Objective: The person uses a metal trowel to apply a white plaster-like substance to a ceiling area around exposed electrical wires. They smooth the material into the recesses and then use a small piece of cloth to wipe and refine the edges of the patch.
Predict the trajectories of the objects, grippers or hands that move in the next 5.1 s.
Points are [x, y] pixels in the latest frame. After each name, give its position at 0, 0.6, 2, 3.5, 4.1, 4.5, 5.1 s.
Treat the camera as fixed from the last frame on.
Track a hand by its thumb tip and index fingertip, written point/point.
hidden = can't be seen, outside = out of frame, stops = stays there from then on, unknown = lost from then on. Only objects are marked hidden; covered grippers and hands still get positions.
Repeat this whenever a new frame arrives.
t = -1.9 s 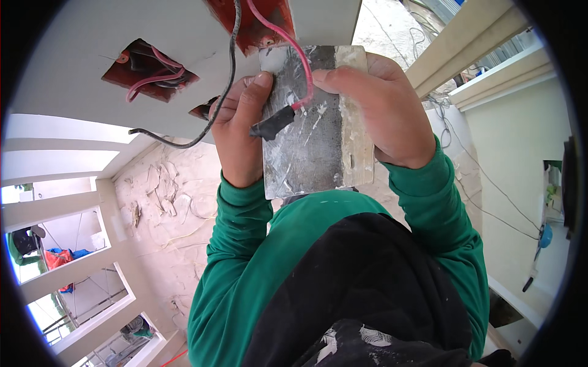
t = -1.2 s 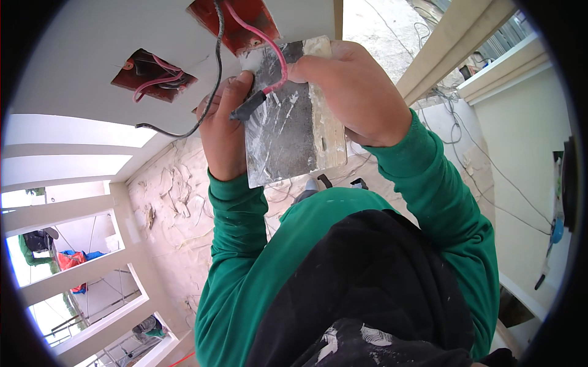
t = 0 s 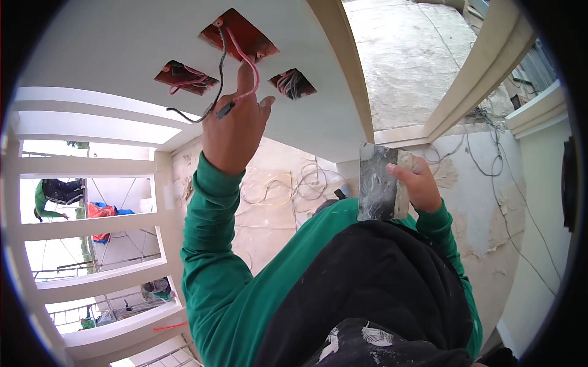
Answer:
metal trowel with wooden grip: [381, 182] [374, 183] [291, 119] [254, 92] [244, 83] [255, 82] [357, 101]
black electrical wire: [216, 99] [216, 99] [216, 99] [161, 50] [163, 21] [152, 39] hidden
left hand: [265, 99]/[246, 66] [254, 83]/[251, 63] [235, 100]/[263, 85] [155, 52]/[162, 35] [150, 17]/[165, 5] [143, 43]/[162, 29] [163, 168]/[153, 123]
right hand: [391, 167]/[383, 165] [382, 167]/[374, 163] [300, 89]/[283, 90] [259, 58]/[241, 57] [248, 53]/[230, 55] [252, 56]/[236, 61] [368, 33]/[337, 33]

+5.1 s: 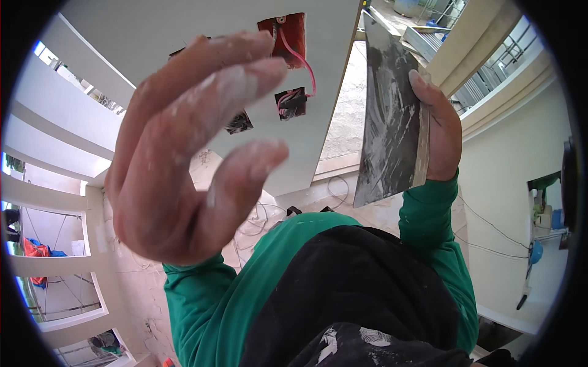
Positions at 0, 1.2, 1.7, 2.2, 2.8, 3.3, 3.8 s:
metal trowel with wooden grip: [393, 117] [255, 81] [245, 110] [198, 99] [264, 102] [262, 98] [258, 106]
left hand: [269, 147]/[261, 83] [239, 74]/[230, 23] [201, 49]/[209, 55] [114, 67]/[117, 71] [222, 57]/[211, 36] [240, 22]/[246, 31] [244, 26]/[256, 40]
right hand: [413, 73]/[384, 67] [299, 44]/[281, 46] [281, 84]/[261, 82] [301, 88]/[282, 68] [304, 62]/[280, 56] [308, 58]/[285, 53] [311, 60]/[281, 52]

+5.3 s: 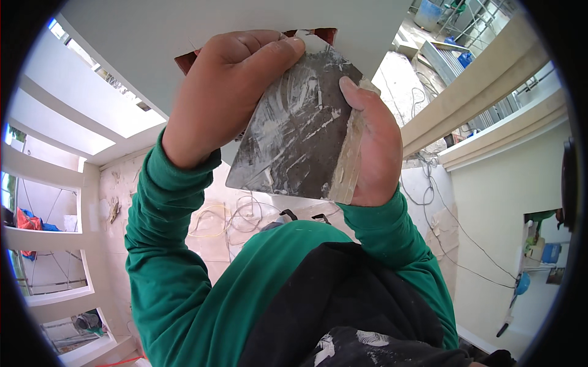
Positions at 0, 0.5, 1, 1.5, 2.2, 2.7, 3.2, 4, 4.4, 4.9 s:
metal trowel with wooden grip: [299, 124] [306, 114] [311, 113] [311, 121] [296, 112] [309, 111] [255, 119] [262, 61] [274, 109] [315, 98]
left hand: [294, 48]/[297, 55] [287, 41]/[294, 59] [291, 45]/[294, 61] [284, 55]/[287, 66] [269, 42]/[276, 52] [274, 54]/[283, 69] [235, 53]/[245, 61] [223, 65]/[227, 58] [240, 38]/[258, 47] [268, 39]/[284, 51]
right hand: [348, 80]/[318, 71] [344, 74]/[318, 69] [345, 72]/[321, 65] [332, 94]/[319, 76] [332, 79]/[312, 62] [327, 93]/[317, 71] [304, 107]/[288, 107] [284, 101]/[272, 111] [308, 77]/[306, 73] [335, 75]/[326, 57]

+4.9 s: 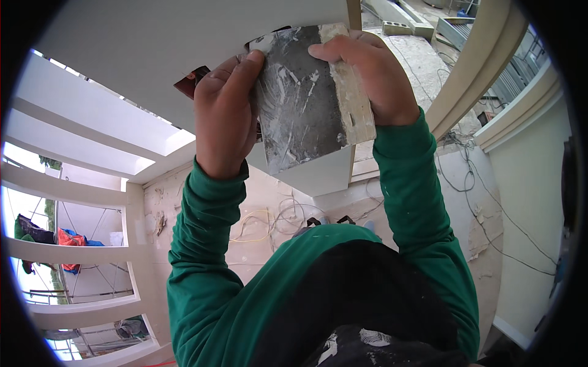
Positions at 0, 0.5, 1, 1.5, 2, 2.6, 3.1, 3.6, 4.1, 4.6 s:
metal trowel with wooden grip: [308, 95] [318, 88] [311, 121] [305, 116] [295, 107] [285, 105] [296, 115] [357, 107] [327, 83] [325, 83]
left hand: [252, 55]/[272, 61] [264, 50]/[284, 58] [289, 53]/[300, 61] [278, 50]/[291, 58] [272, 62]/[283, 49] [261, 46]/[275, 49] [256, 50]/[261, 60] [306, 43]/[303, 73] [294, 29]/[305, 48] [288, 29]/[301, 43]
right hand: [323, 70]/[310, 56] [332, 43]/[322, 50] [356, 85]/[339, 84] [351, 85]/[334, 80] [347, 76]/[333, 77] [337, 76]/[324, 77] [339, 88]/[327, 94] [390, 74]/[373, 72] [349, 66]/[339, 54] [352, 63]/[348, 57]

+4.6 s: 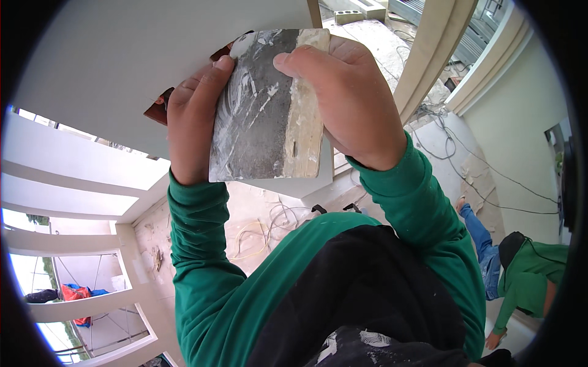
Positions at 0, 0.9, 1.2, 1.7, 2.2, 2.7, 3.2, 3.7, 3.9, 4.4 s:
metal trowel with wooden grip: [269, 106] [276, 108] [319, 121] [326, 115] [298, 105] [355, 124] [391, 177] [394, 179] [391, 181] [391, 183]
left hand: [221, 61]/[238, 69] [231, 60]/[253, 65] [286, 109]/[273, 98] [335, 213]/[332, 201] [316, 217]/[315, 213] [296, 182]/[288, 156] [262, 116]/[248, 102] [252, 120]/[215, 102] [260, 122]/[232, 103] [228, 109]/[217, 85]
right hand: [291, 78]/[285, 74] [305, 87]/[293, 69] [334, 110]/[331, 105] [320, 94]/[345, 102] [273, 74]/[306, 70] [350, 102]/[374, 102] [396, 164]/[394, 164] [399, 168]/[398, 169] [396, 169]/[393, 168] [394, 170]/[391, 170]

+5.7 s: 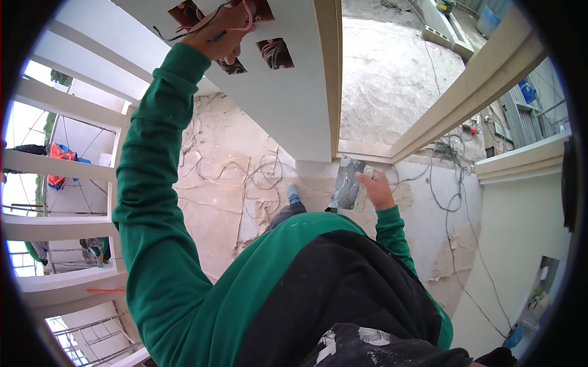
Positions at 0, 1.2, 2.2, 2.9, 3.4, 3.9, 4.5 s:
metal trowel with wooden grip: [350, 184] [351, 184] [348, 182] [360, 180] [346, 135] [279, 66] [300, 49]
left hand: [229, 28]/[241, 13] [254, 34]/[255, 18] [261, 26]/[259, 13] [260, 62]/[253, 49] [280, 222]/[274, 226] [271, 198]/[265, 202] [253, 202]/[253, 204]
right hand: [357, 174]/[354, 172] [361, 174]/[358, 169] [359, 172]/[356, 167] [371, 170]/[366, 166] [359, 118]/[350, 115] [301, 39]/[293, 41] [310, 36]/[307, 37]

